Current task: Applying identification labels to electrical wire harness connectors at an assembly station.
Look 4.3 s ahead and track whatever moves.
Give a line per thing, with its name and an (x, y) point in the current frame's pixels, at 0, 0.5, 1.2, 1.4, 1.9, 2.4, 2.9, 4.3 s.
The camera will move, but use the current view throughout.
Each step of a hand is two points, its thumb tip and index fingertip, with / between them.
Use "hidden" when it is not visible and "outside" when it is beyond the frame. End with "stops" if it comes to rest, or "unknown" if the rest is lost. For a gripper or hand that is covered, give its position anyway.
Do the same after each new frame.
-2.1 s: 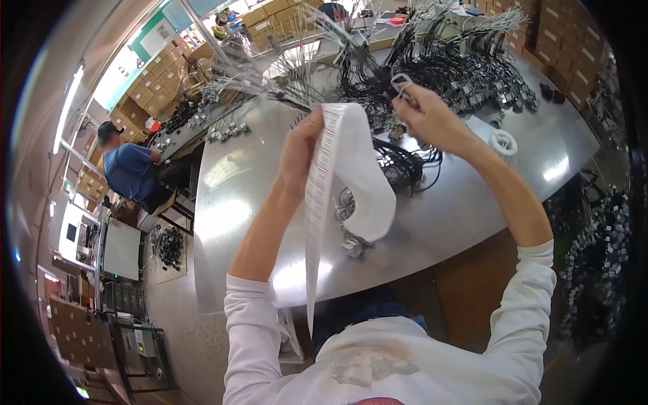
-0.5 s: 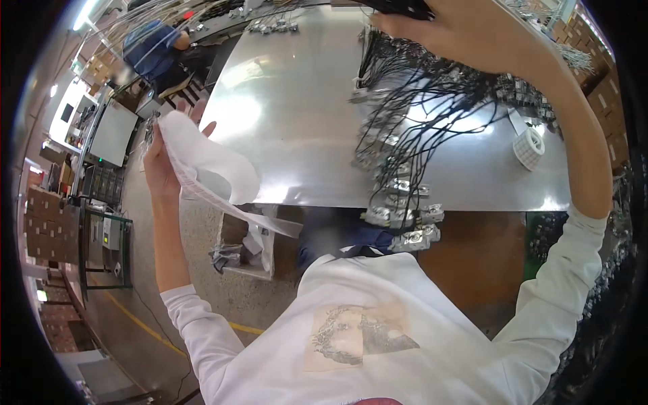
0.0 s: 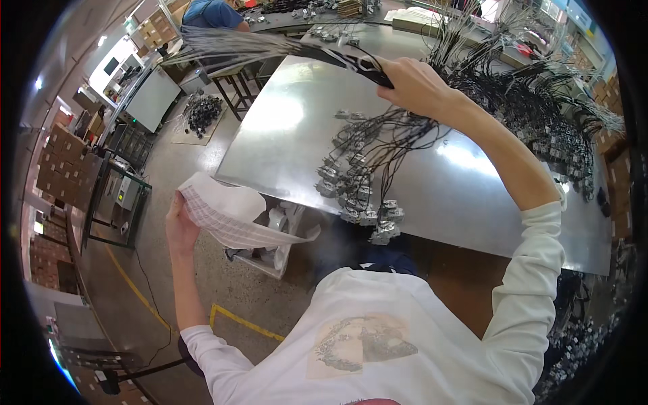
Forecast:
bundle of black wires with metal connectors: (407, 132) (375, 97) (399, 154) (395, 157) (386, 149) (384, 135) (401, 118) (394, 130)
long white strip of labels: (228, 215) (234, 232) (262, 220) (265, 215) (280, 215) (307, 203) (338, 196) (368, 210)
left hand: (175, 191)/(193, 180) (182, 212)/(198, 203) (229, 191)/(238, 192) (238, 189)/(245, 192) (266, 191)/(266, 199) (300, 182)/(301, 190) (348, 170)/(347, 178) (373, 207)/(371, 205)
right hand: (381, 89)/(373, 70) (326, 6)/outside (408, 112)/(418, 94) (402, 109)/(410, 89) (388, 106)/(394, 94) (394, 114)/(397, 95) (381, 187)/(383, 158) (471, 180)/(458, 172)

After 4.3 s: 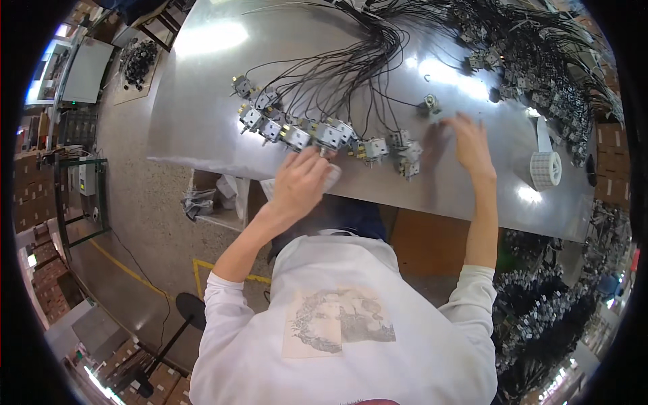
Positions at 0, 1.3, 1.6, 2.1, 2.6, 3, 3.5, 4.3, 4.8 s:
bundle of black wires with metal connectors: (354, 63) (331, 59) (335, 57) (327, 59) (331, 59) (329, 61) (327, 59) (331, 68) (332, 69)
long white strip of labels: (322, 178) (317, 182) (313, 176) (330, 189) (342, 198) (305, 193) (339, 191) (329, 200) (330, 199)
left hand: (328, 174)/(326, 171) (309, 168)/(307, 163) (300, 161)/(302, 154) (329, 175)/(323, 174) (338, 191)/(334, 186) (371, 177)/(366, 171) (340, 176)/(341, 172) (324, 187)/(327, 183) (325, 186)/(327, 180)
right hand: (458, 133)/(442, 120) (349, 154)/(343, 133) (419, 145)/(411, 126) (361, 163)/(358, 142) (380, 155)/(380, 132) (400, 129)/(396, 104) (393, 131)/(390, 107) (351, 177)/(353, 149) (345, 173)/(357, 157)

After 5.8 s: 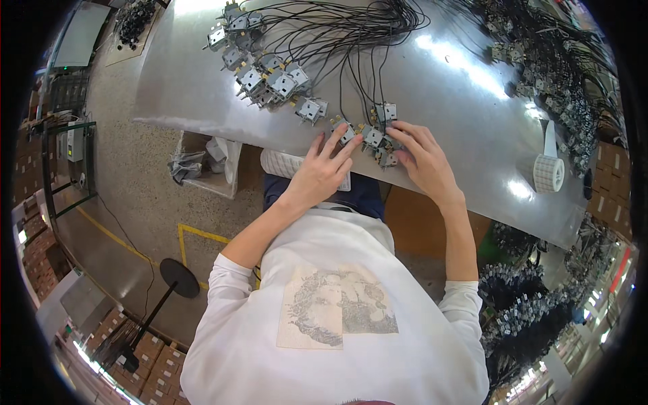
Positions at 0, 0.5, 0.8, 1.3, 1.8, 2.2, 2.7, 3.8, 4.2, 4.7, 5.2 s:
bundle of black wires with metal connectors: (344, 30) (347, 30) (351, 36) (355, 40) (356, 40) (356, 40) (356, 40) (356, 40) (332, 57) (330, 63) (328, 69)
long white strip of labels: (286, 166) (282, 164) (279, 163) (326, 152) (342, 158) (338, 159) (343, 157) (351, 184) (300, 172) stops
small white sticker label: hidden hidden hidden hidden hidden hidden hidden (448, 91) (423, 83) (395, 76) (371, 101)
left hand: (341, 168)/(341, 160) (333, 168)/(331, 164) (321, 172)/(320, 168) (312, 142)/(311, 138) (357, 134)/(343, 134) (356, 143)/(356, 134) (354, 140)/(354, 133) (363, 162)/(346, 165) (378, 163)/(374, 151) (381, 164)/(374, 153) (387, 161)/(376, 145)
right hand: (400, 152)/(393, 127) (399, 159)/(392, 141) (376, 164)/(375, 144) (370, 171)/(381, 142) (367, 161)/(372, 151) (370, 151)/(370, 141) (374, 149)/(379, 141) (398, 136)/(442, 99) (393, 115)/(415, 72) (384, 121)/(393, 79) (382, 121)/(370, 104)

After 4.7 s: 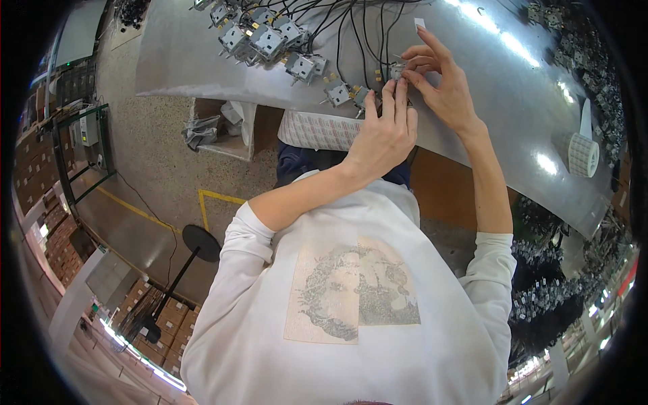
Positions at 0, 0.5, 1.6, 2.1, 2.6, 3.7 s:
bundle of black wires with metal connectors: (339, 8) (337, 16) (334, 25) (335, 30) (336, 27) (337, 38)
small white sticker label: (419, 23) (392, 51) (426, 56) (424, 69) (426, 83) (391, 134)
left hand: (406, 124)/(398, 112) (412, 120)/(400, 102) (381, 153)/(377, 136) (383, 151)/(380, 135) (376, 152)/(374, 138) (370, 151)/(367, 148)
right hand: (409, 75)/(418, 26) (406, 75)/(391, 54) (413, 115)/(426, 62) (408, 108)/(421, 71) (414, 109)/(434, 80) (397, 135)/(404, 132)

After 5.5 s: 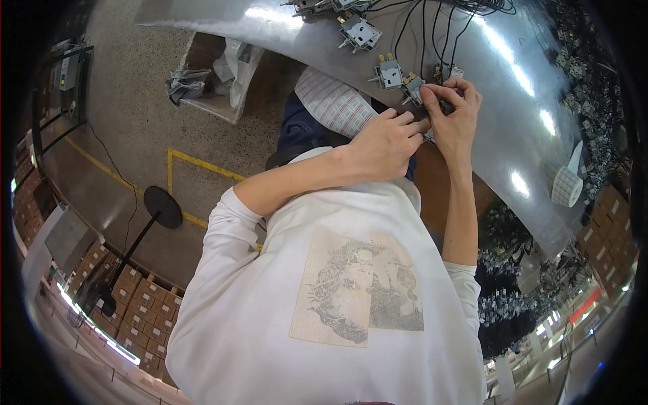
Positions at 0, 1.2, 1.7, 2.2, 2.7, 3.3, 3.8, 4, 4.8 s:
bundle of black wires with metal connectors: (420, 10) outside outside outside outside outside stops
long white strip of labels: (334, 103) (334, 103) (324, 95) (325, 75) (375, 87) (395, 70) (369, 72) (367, 74) (379, 85)
left hand: (408, 149)/(410, 143) (416, 144)/(420, 136) (387, 136)/(394, 128) (346, 41)/(346, 39) (403, 64)/(419, 48) (459, 47)/(455, 43) (438, 62)/(420, 50) (435, 65)/(430, 50) (429, 80)/(411, 58)
right hand: (423, 92)/(429, 87) (428, 91)/(463, 88) (404, 95)/(419, 65) (429, 103)/(432, 77) (483, 90)/(479, 69) (445, 85)/(466, 63) (438, 86)/(436, 88) (437, 88)/(441, 80) (457, 107)/(467, 109)

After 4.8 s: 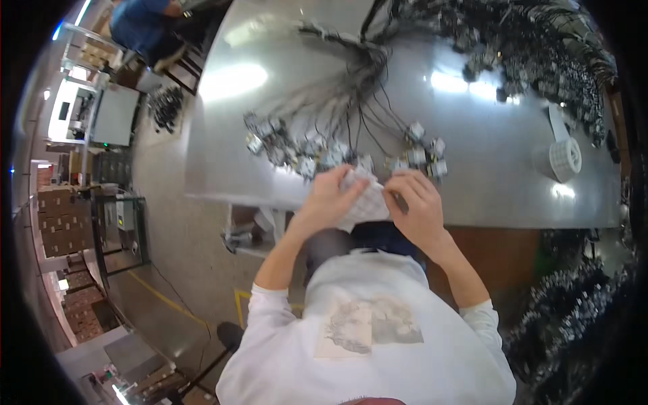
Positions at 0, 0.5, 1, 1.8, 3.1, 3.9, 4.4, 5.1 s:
bundle of black wires with metal connectors: (349, 86) (349, 86) (349, 86) (356, 116) (341, 92) (354, 90) stops
long white strip of labels: (364, 200) (369, 207) (379, 211) (387, 209) stops
small white sticker label: hidden (395, 149) (402, 142) (429, 117) (461, 144) (446, 151) (451, 155) (449, 157)
left hand: (366, 189)/(354, 179) (365, 189)/(362, 182) (369, 188)/(366, 191) (400, 200)/(396, 191) (392, 184)/(389, 180) stops
right hand: (389, 195)/(393, 193) (380, 186)/(397, 156) (376, 187)/(404, 147) (409, 162)/(427, 122) (433, 175)/(458, 148) (430, 176)/(444, 156) (433, 177)/(447, 159) (432, 179)/(446, 163)

